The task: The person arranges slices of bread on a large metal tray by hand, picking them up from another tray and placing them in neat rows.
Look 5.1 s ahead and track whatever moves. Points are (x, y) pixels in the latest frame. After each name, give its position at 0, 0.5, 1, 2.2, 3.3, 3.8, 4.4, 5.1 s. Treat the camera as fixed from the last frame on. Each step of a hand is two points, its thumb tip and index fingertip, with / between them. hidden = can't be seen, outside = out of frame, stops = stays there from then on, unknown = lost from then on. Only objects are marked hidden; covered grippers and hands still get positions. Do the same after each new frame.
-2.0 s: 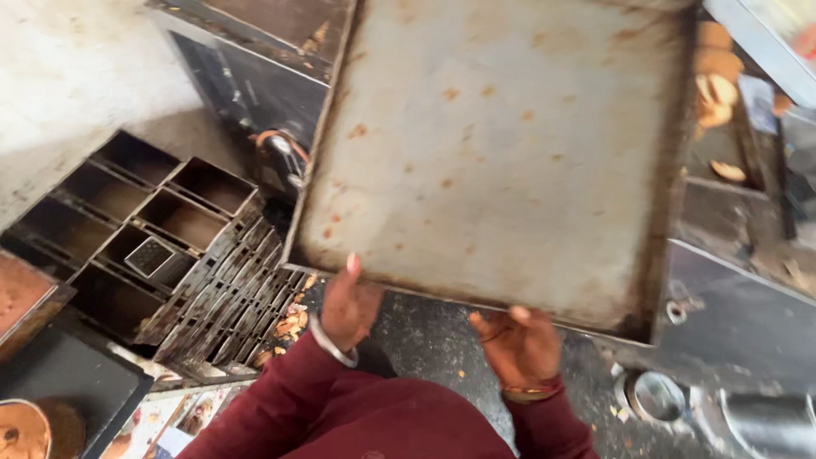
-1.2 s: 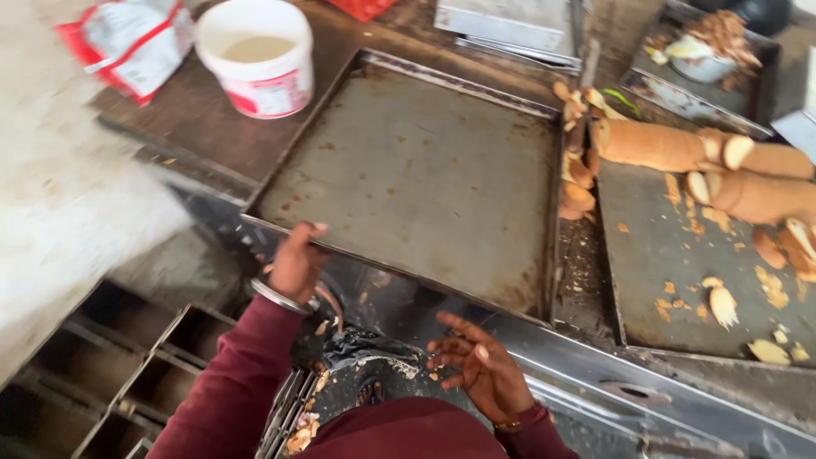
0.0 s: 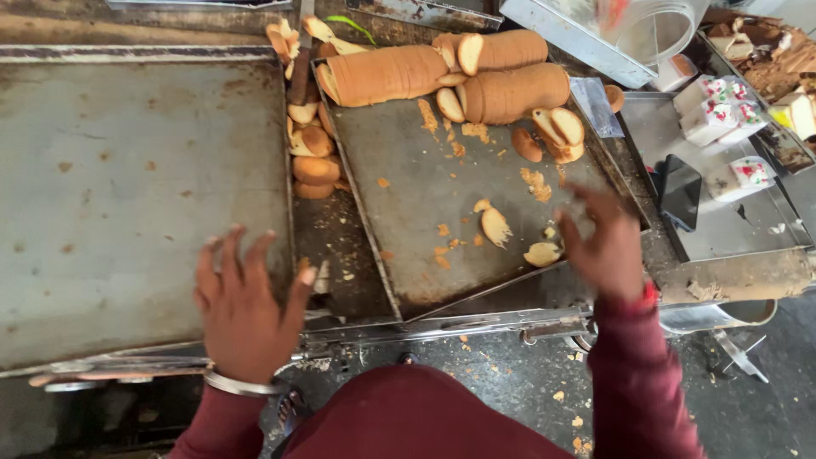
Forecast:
handful of bread slices: (558, 131) (544, 142) (574, 151) (90, 53) (25, 125) (179, 53) (159, 67) (211, 74)
left hand: (306, 273)/(266, 237) (306, 268)/(252, 239) (308, 293)/(269, 244) outside outside outside outside outside
right hand: (561, 216)/(566, 187) (546, 161)/(548, 122) (546, 172)/(539, 134) (69, 57)/(92, 20) (18, 136)/(24, 113) (161, 55)/(177, 39) (149, 69)/(177, 39) (223, 74)/(232, 59)

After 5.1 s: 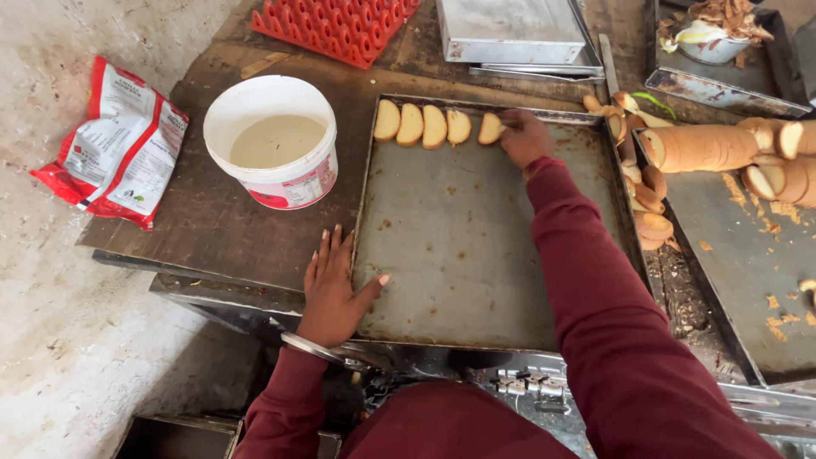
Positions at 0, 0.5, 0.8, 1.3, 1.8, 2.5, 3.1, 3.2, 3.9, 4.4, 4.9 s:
large metal baking tray: (491, 223) (491, 223) (507, 241) (531, 225) (524, 225) (509, 227) (469, 223) (460, 221) (470, 221) (488, 229) (490, 234)
stack of bread slices: (667, 149) (667, 149) (667, 149) (676, 152) (680, 157) (587, 126) (509, 118) (504, 115) (526, 123) (507, 127) (515, 123)
left hand: (385, 280)/(349, 233) (388, 264)/(350, 207) (396, 225)/(370, 183) (394, 227)/(368, 188) (376, 220)/(356, 195) (373, 219)/(361, 200) (370, 213)/(361, 195) (370, 211)/(362, 194) (368, 213)/(357, 195) (369, 216)/(356, 198) (371, 218)/(359, 202)
right hand: (505, 130)/(508, 118) (516, 176)/(512, 150) (607, 178)/(609, 155) (658, 159)/(701, 134) (659, 176)/(698, 157) (622, 114)/(597, 120) (494, 126)/(525, 81) (489, 142)/(514, 89) (515, 147)/(539, 99) (498, 147)/(522, 102) (506, 138)/(530, 99)

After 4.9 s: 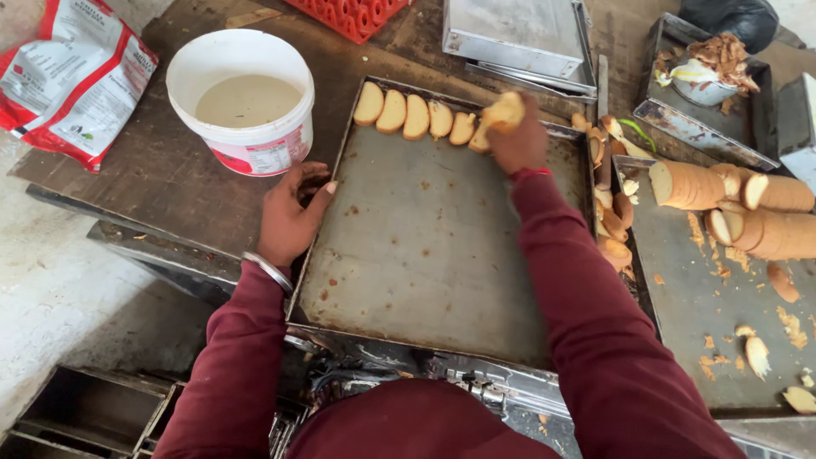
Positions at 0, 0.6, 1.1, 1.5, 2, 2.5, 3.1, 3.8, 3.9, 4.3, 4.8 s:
stack of bread slices: (502, 113) (535, 114) (563, 117) (566, 125) (494, 176) (376, 129) (390, 149) hidden hidden hidden hidden
broken piece of bread: hidden hidden hidden hidden hidden hidden (341, 117) (351, 105) (355, 106) (483, 112) (679, 175)
right hand: (491, 127)/(521, 90) (519, 127)/(556, 99) (555, 125)/(581, 114) (556, 130)/(579, 122) (493, 184)/(515, 163) (365, 135)/(391, 114) (396, 130)/(419, 120) (366, 119)/(357, 87) (367, 114)/(365, 97) (509, 114)/(516, 106) (682, 184)/(679, 172)

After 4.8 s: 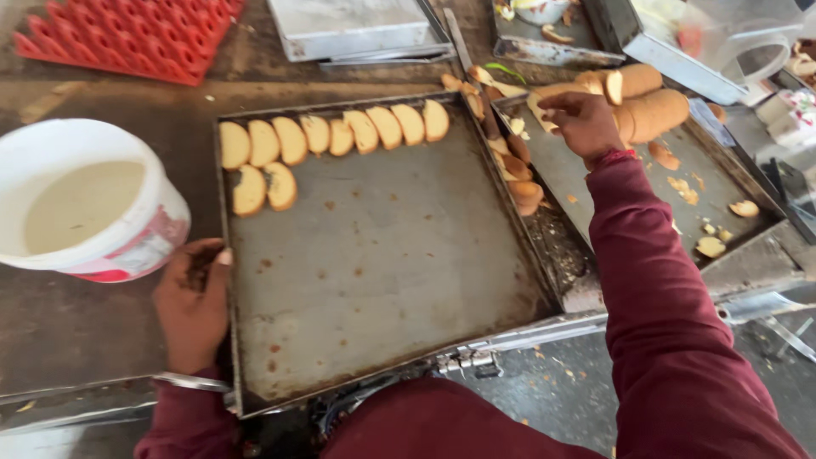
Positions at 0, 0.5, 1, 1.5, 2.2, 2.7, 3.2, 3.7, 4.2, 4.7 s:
large metal baking tray: (376, 242) (384, 239) (386, 240) (378, 245) (367, 245) (379, 243) (388, 238) (390, 245) (367, 257) (373, 235)
bread slice: (546, 105) (546, 104) (479, 129) (461, 131) (457, 130) (460, 120) stops
stack of bread slices: hidden hidden (558, 110) (558, 110) (558, 110) (558, 110) (558, 110) (561, 105) (543, 124) (598, 174)
left hand: (225, 257)/(219, 247) (228, 257)/(221, 244) (232, 260)/(225, 249) (227, 258)/(220, 247) (223, 255)/(217, 247) (229, 259)/(224, 250) (236, 253)/(231, 243) (241, 260)/(235, 251) (250, 274)/(245, 264) (271, 249)/(268, 239)
right hand: (548, 116)/(543, 106) (550, 117)/(554, 107) (499, 123)/(503, 112) (465, 151)/(473, 121) (456, 124)/(481, 93) (470, 139)/(472, 135) (481, 129)/(476, 119) (558, 114)/(585, 93) (554, 134)/(569, 123) (616, 183)/(636, 152)

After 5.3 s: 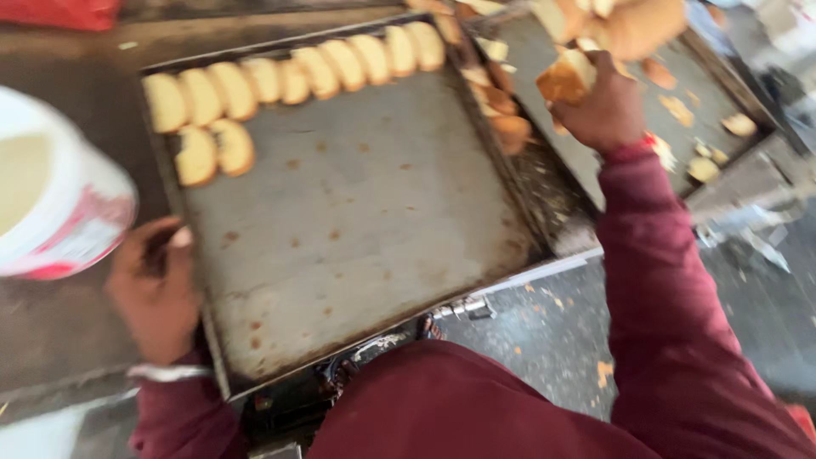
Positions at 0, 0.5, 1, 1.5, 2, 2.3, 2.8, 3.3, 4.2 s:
large metal baking tray: (344, 204) (338, 190) (337, 198) (339, 189) (343, 188) (340, 186) (346, 197) (353, 192) (348, 186)
stack of bread slices: (566, 79) (269, 109) (299, 112) (332, 105) (357, 90) (388, 102) hidden hidden hidden
stack of bread slices: (558, 15) (558, 15) (558, 15) (558, 15) (558, 15) (558, 15) (563, 16) (555, 17) (422, 94)
left hand: (183, 236)/(177, 227) (174, 231)/(161, 226) (172, 231)/(161, 225) (175, 223)/(168, 219) (181, 221)/(175, 219) (177, 217)/(174, 213) (179, 221)/(176, 219) stops
right hand: (546, 107)/(582, 56) (267, 136)/(286, 89) (293, 128)/(313, 90) (323, 115)/(344, 86) (347, 105)/(371, 80) (367, 104)/(408, 91) (566, 32)/(574, 24) (552, 32)/(579, 13) (440, 73)/(436, 66)

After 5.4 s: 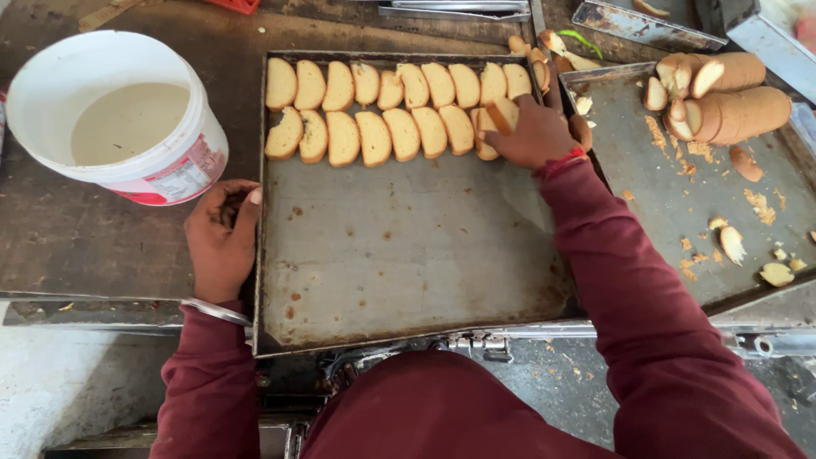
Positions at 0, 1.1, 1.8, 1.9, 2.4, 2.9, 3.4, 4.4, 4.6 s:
large metal baking tray: (408, 201) (414, 201) (401, 202) (396, 199) (383, 206) (383, 206) (420, 206) (410, 206) (392, 205)
stack of bread slices: (500, 119) (562, 87) (298, 174) (300, 161) (314, 192) stops
stack of bread slices: (699, 119) (699, 119) (699, 119) (699, 119) (699, 119) (699, 119) (704, 108) (463, 243) (371, 213)
left hand: (256, 193)/(256, 190) (254, 194)/(253, 190) (258, 196)/(252, 191) (258, 195)/(251, 190) (264, 202)/(255, 188) (291, 228)/(265, 166) (281, 211)/(256, 176) (259, 204)/(252, 191) (254, 205)/(246, 194)
right hand: (485, 133)/(521, 104) (548, 101)/(573, 81) (287, 190)/(308, 156) (285, 177)/(312, 144) (319, 232)/(314, 178) (405, 232)/(408, 191) (685, 121)/(741, 102) (503, 217)/(480, 209) (397, 209)/(405, 196)

